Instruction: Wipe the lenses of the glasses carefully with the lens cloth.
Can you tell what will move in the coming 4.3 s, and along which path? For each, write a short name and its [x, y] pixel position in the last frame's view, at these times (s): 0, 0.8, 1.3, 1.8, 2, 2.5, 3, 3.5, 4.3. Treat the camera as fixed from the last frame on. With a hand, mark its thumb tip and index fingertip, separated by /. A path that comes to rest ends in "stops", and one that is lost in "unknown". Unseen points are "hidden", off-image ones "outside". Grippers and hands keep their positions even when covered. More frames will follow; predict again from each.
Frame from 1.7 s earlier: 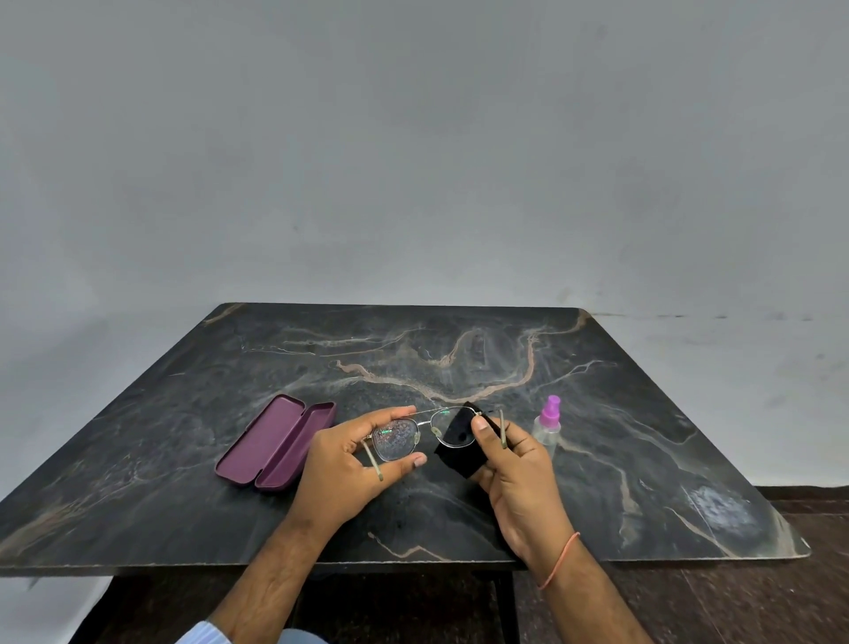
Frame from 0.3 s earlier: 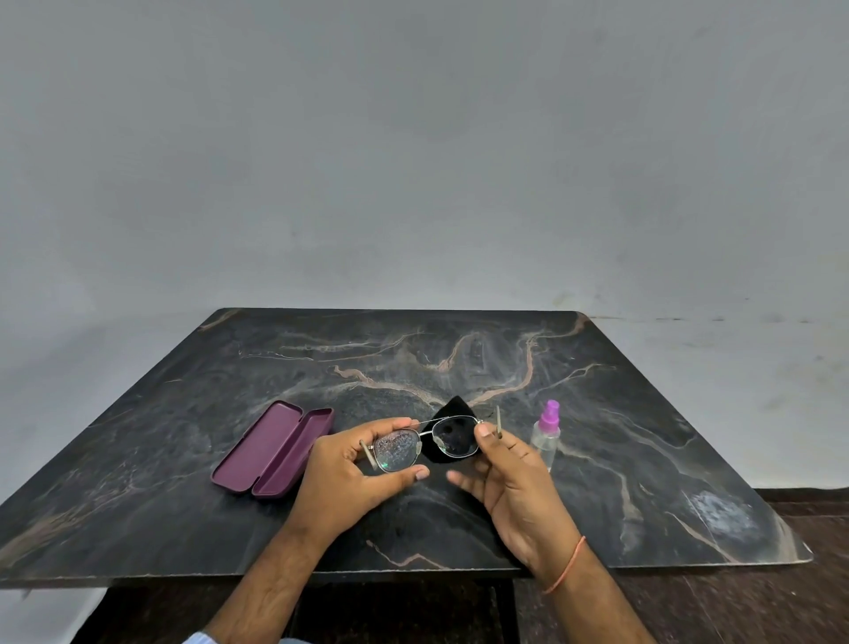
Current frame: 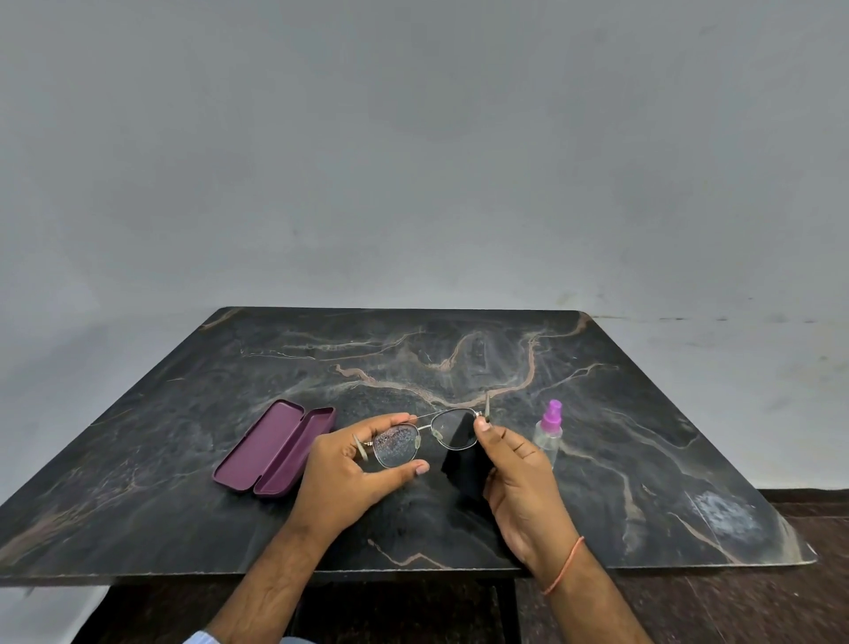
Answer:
black lens cloth: [467, 458] [464, 448] [438, 450] [438, 450] [447, 448] [441, 449] [448, 445] [442, 440] [433, 429]
left hand: [426, 467]/[412, 415] [416, 455]/[402, 418] [415, 470]/[408, 433] [419, 471]/[412, 429] [420, 471]/[413, 426] [418, 468]/[409, 423] [418, 462]/[404, 417] [423, 465]/[406, 415] [424, 471]/[404, 405]
right hand: [476, 421]/[454, 431] [466, 432]/[463, 425] [433, 449]/[428, 435] [436, 447]/[427, 434] [447, 443]/[444, 444] [439, 450]/[430, 439] [449, 444]/[444, 433] [445, 444]/[437, 433] [435, 448]/[431, 426]

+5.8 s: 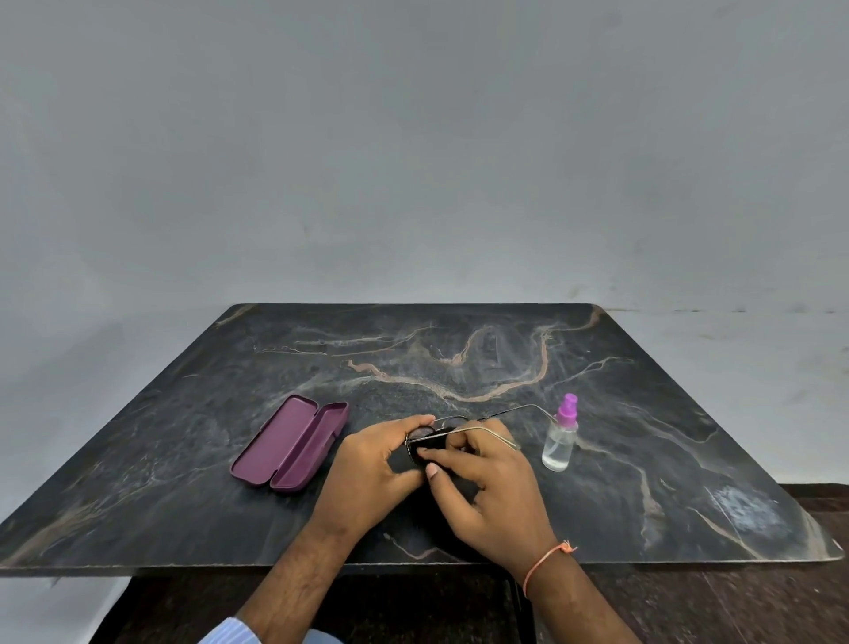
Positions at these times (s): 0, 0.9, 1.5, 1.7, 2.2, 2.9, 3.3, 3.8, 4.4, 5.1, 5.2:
metal-framed glasses: [434, 434] [432, 433] [423, 419] [412, 402] [436, 415] [442, 410] [440, 409] [442, 408] [434, 403] [441, 406] [441, 405]
black lens cloth: [428, 445] [430, 445] [446, 436] [455, 459] [408, 436] [410, 435] [406, 438] [402, 443] [417, 429] [406, 433] [412, 428]
left hand: [422, 465]/[430, 414] [426, 464]/[425, 412] [435, 444]/[415, 397] [424, 430]/[399, 380] [434, 450]/[419, 393] [433, 455]/[417, 394] [432, 449]/[414, 388] stops
right hand: [434, 462]/[421, 445] [437, 453]/[427, 442] [456, 436]/[447, 421] [467, 434]/[453, 436] [430, 432]/[418, 427] [433, 430]/[423, 434] [432, 427]/[426, 459] [418, 429]/[404, 452] [437, 430]/[415, 437] [438, 422]/[423, 441] [448, 421]/[421, 425]

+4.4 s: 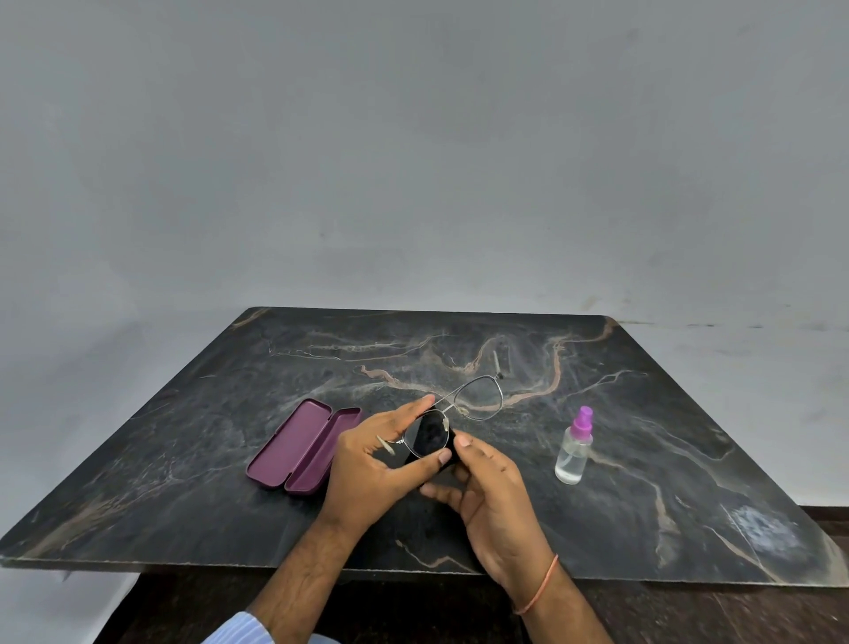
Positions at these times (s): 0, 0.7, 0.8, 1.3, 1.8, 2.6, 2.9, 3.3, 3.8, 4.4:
metal-framed glasses: [450, 412] [456, 414] [456, 413] [459, 415] [447, 407] [460, 433] stops
black lens cloth: [432, 437] [422, 441] [427, 436] [424, 437] [453, 432] [479, 420] [495, 435] [494, 435] [493, 432] [475, 430]
left hand: [443, 451]/[426, 393] [445, 454]/[428, 396] [445, 455]/[429, 397] [446, 458]/[432, 401] [440, 447]/[424, 396] [448, 468]/[439, 412] stops
right hand: [452, 438]/[430, 445] [454, 431]/[438, 449] [464, 430]/[436, 433] [462, 430]/[435, 436] [448, 447]/[445, 442] [510, 424]/[486, 416] [508, 423]/[494, 420] [508, 422]/[490, 418] [507, 422]/[493, 417] [508, 421]/[483, 421]

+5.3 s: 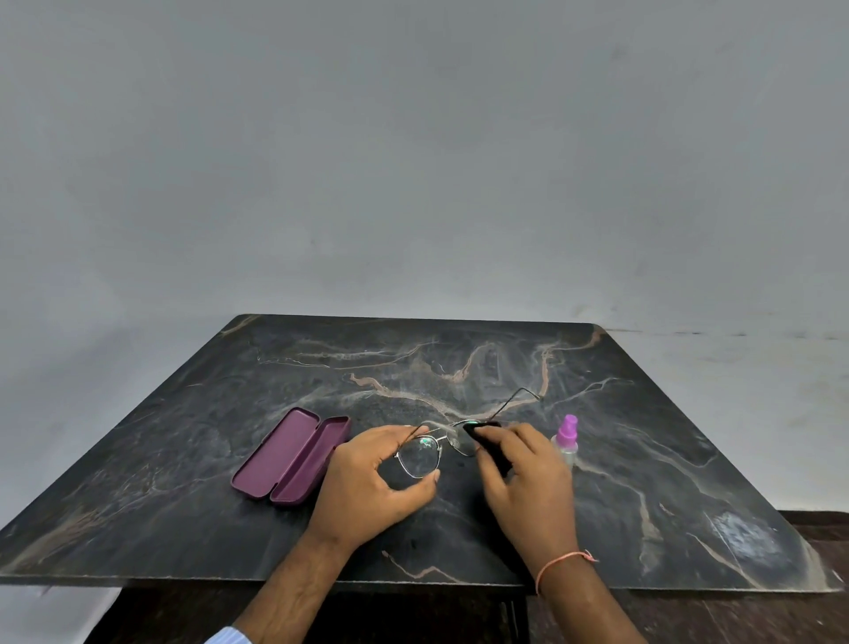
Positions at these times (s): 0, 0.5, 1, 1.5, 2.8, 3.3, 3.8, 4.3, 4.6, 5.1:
metal-framed glasses: [444, 441] [430, 451] [421, 452] [422, 453] [432, 445] [435, 447] [435, 446] [438, 448] stops
black lens cloth: [488, 442] [465, 480] [451, 480] [453, 480] [432, 460] [437, 464] [436, 461] [440, 467] [442, 470] [477, 515]
left hand: [432, 471]/[426, 426] [424, 463]/[416, 429] [410, 451]/[405, 410] [410, 456]/[411, 415] [434, 476]/[429, 407] [431, 481]/[435, 409] [433, 479]/[437, 408] [434, 485]/[439, 412] [433, 487]/[442, 412] [436, 483]/[455, 426]
right hand: [483, 451]/[480, 429] [455, 478]/[448, 461] [442, 482]/[429, 465] [440, 478]/[427, 460] [440, 467]/[426, 446] [441, 470]/[423, 446] [439, 469]/[422, 444] [449, 466]/[428, 458] [449, 465]/[439, 475] [481, 474]/[494, 511]

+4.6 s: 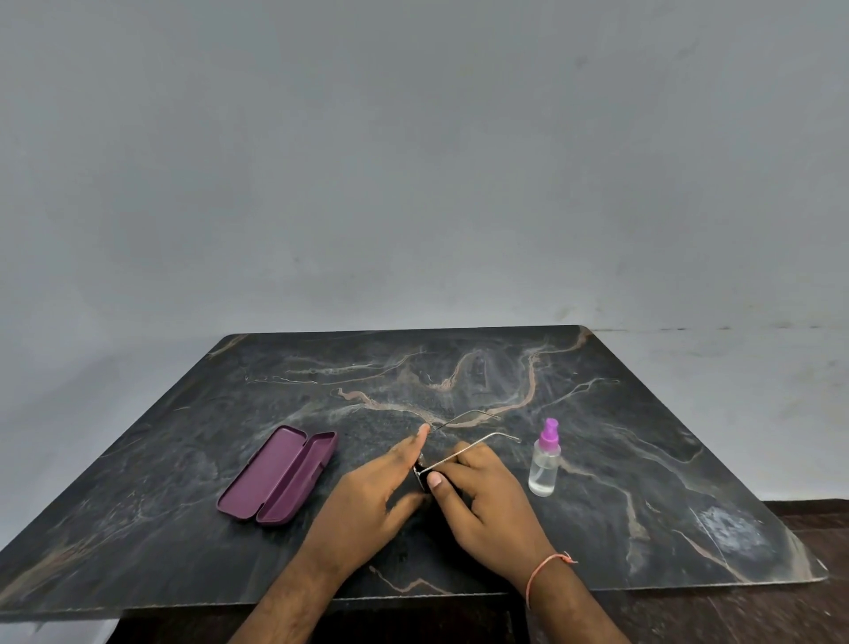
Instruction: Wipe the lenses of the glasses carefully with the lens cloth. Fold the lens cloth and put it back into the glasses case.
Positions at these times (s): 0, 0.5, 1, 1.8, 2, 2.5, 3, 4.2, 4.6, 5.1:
metal-framed glasses: [424, 461] [426, 465] [424, 478] [426, 484] [416, 488] stops
black lens cloth: [427, 481] [463, 527] [501, 520] [496, 506] [489, 503] [459, 525] [360, 525] [280, 471] [280, 476] [291, 480]
purple glasses case: [277, 475] [277, 475] [277, 475] [277, 475] [277, 475] [277, 475] [277, 475] [277, 475] [277, 475] [304, 466]
left hand: [420, 498]/[425, 423] [423, 494]/[439, 435] [407, 503]/[449, 450] [441, 528]/[426, 425] [417, 481]/[411, 430] [453, 515]/[454, 491] [378, 502]/[386, 487] [269, 486]/[256, 510] [294, 509]/[279, 488] [260, 501]/[266, 493]
right hand: [433, 475]/[425, 485] [464, 482]/[479, 519] [507, 475]/[529, 521] [506, 465]/[507, 512] [505, 466]/[488, 497] [471, 485]/[454, 491] [358, 566]/[359, 485] [307, 430]/[315, 434] [321, 446]/[321, 433] [342, 479]/[343, 444]

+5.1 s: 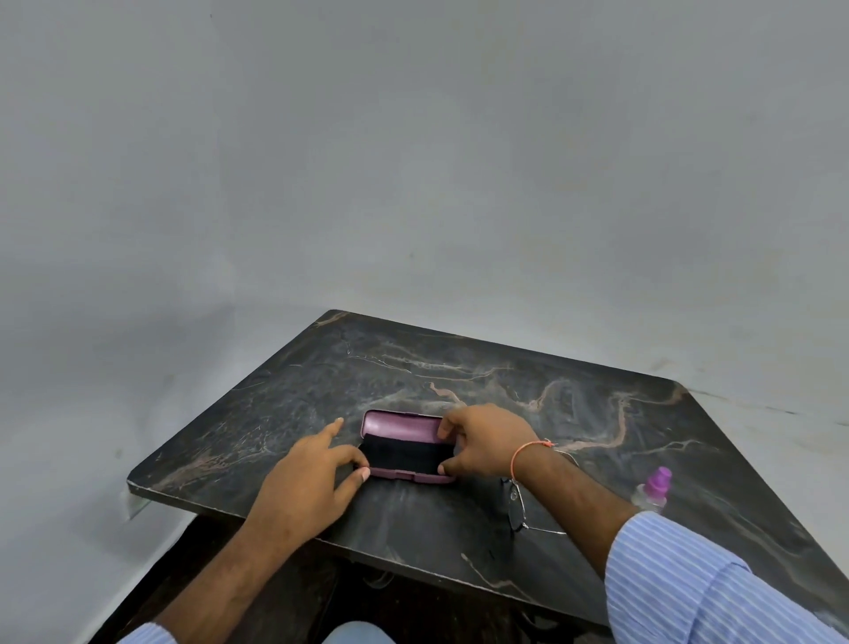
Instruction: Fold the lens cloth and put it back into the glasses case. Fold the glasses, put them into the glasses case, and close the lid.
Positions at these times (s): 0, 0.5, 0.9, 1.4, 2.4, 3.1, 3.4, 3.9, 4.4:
metal-framed glasses: [517, 502] [517, 502] [517, 502] [525, 500] [528, 505] [534, 509] [534, 509] [534, 507] [552, 479]
black lens cloth: [405, 455] [435, 460] stops
purple glasses case: [406, 446] [413, 448] [426, 449] stops
left hand: [370, 466]/[372, 461] [385, 468]/[379, 433] [512, 441]/[517, 410] [513, 453]/[514, 424] [540, 484]/[536, 429] [533, 450]/[539, 446] [551, 460]/[539, 463] [529, 489]/[514, 443] [550, 476]/[537, 430]
right hand: [439, 467]/[442, 436] [564, 495]/[564, 495] [541, 549]/[559, 515] [533, 537]/[544, 517] [517, 565]/[522, 531] [519, 563]/[521, 512] [522, 564]/[524, 510] [544, 566]/[550, 543] [534, 510]/[555, 505]

